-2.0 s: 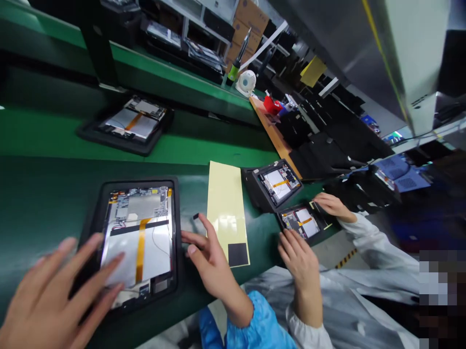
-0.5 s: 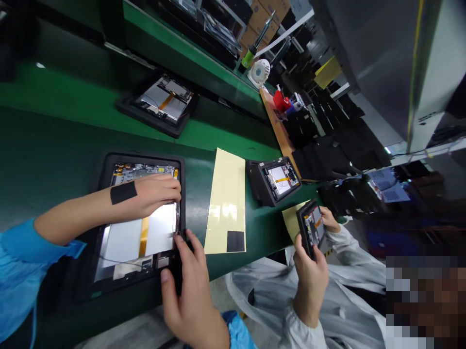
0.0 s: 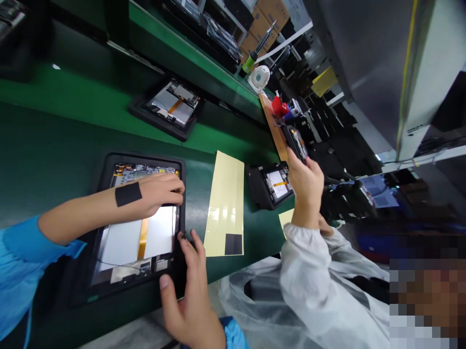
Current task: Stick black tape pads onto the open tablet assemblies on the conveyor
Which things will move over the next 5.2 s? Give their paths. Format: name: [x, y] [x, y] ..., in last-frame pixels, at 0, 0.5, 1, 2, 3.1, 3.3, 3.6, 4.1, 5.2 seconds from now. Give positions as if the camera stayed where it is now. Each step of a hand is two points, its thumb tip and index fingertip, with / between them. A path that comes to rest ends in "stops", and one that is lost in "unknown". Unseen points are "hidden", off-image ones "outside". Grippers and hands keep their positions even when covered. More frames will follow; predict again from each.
small black tape pad: [182, 235] [176, 229] [180, 225] hidden [206, 229] [205, 230] [212, 228] [211, 229] [182, 233]
left hand: [162, 193]/[173, 205] [171, 202]/[170, 208] [180, 200]/[172, 205] [172, 202]/[173, 215] [175, 221]/[174, 229] [168, 224]/[174, 233] [167, 232]/[173, 249] [169, 227]/[169, 240] [172, 203]/[176, 216]
right hand: [166, 280]/[181, 240] [158, 278]/[175, 232] [168, 267]/[181, 228] [161, 256]/[182, 215] [194, 259]/[206, 232] [194, 259]/[207, 232] [199, 257]/[214, 232] [198, 259]/[214, 232] [174, 268]/[178, 234]

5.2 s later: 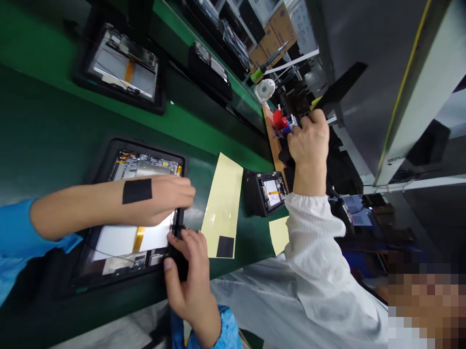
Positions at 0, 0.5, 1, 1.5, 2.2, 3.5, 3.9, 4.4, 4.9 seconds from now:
open tablet assembly in black tray: [135, 217] [135, 217] [135, 217] [135, 217] [135, 217] [135, 217] [135, 217] [144, 198] hidden
left hand: [172, 199]/[174, 212] [169, 204]/[168, 214] [172, 209]/[175, 221] [173, 206]/[168, 216] [174, 203]/[166, 210] [174, 206]/[174, 206] [175, 196]/[178, 201] [109, 184]/[105, 151] [180, 105]/[174, 102]
right hand: [167, 265]/[178, 231] [164, 270]/[178, 235] [169, 263]/[174, 233] [163, 274]/[173, 237] [162, 277]/[176, 238] [177, 216]/[175, 207] [166, 241]/[161, 233] [170, 213]/[183, 216] unknown

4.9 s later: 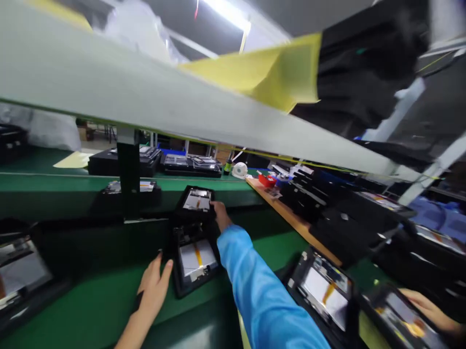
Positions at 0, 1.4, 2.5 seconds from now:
open tablet assembly in black tray: [197, 257] outside outside
left hand: [169, 263]/[165, 254] outside outside

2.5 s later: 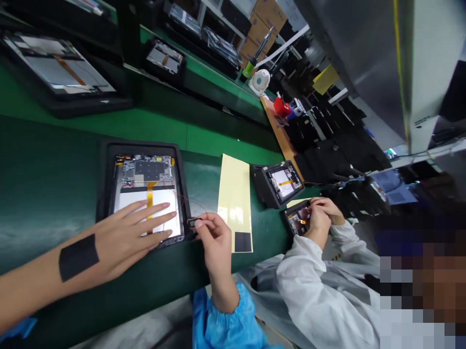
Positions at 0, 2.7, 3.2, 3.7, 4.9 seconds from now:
small black tape pad: hidden hidden hidden [160, 220] [171, 227]
right hand: [191, 220]/[193, 221] [112, 297]/[115, 299] [111, 300]/[120, 299] [163, 252]/[166, 255] [185, 246]/[170, 223]

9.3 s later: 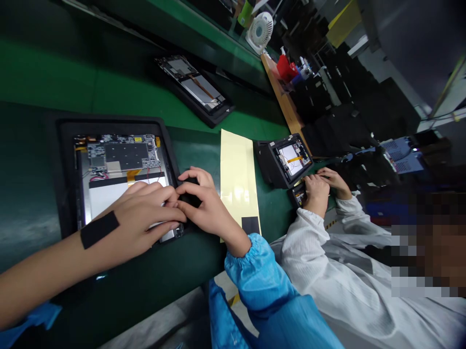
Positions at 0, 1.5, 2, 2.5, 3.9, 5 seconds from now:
small black tape pad: hidden hidden hidden [196, 186] [181, 222] [174, 222]
right hand: [173, 201]/[171, 201] [58, 348]/[55, 307] unknown

